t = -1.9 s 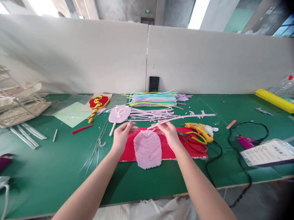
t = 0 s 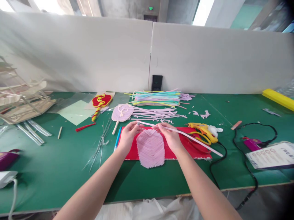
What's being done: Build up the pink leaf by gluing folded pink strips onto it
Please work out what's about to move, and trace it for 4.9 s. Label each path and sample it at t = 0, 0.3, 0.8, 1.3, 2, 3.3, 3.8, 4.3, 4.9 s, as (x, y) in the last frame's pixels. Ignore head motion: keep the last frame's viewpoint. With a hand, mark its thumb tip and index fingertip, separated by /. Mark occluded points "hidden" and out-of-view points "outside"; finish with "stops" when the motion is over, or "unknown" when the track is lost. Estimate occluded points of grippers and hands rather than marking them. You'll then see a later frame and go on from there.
long pink pipe cleaner: (181, 133) (174, 157) (171, 158) (170, 150) (170, 147) (167, 156) (172, 157) (178, 152) (182, 131)
left hand: (139, 124)/(139, 123) (142, 135)/(144, 124) (152, 150)/(152, 138) (148, 147)/(149, 135) (148, 149)/(150, 135) (156, 156)/(149, 139) stops
right hand: (159, 126)/(156, 126) (157, 140)/(152, 134) (160, 147)/(152, 142) (162, 145)/(156, 139) (165, 145)/(158, 138) (163, 149)/(154, 146) (159, 148)/(153, 145) (157, 143)/(153, 142) (155, 135)/(155, 136)

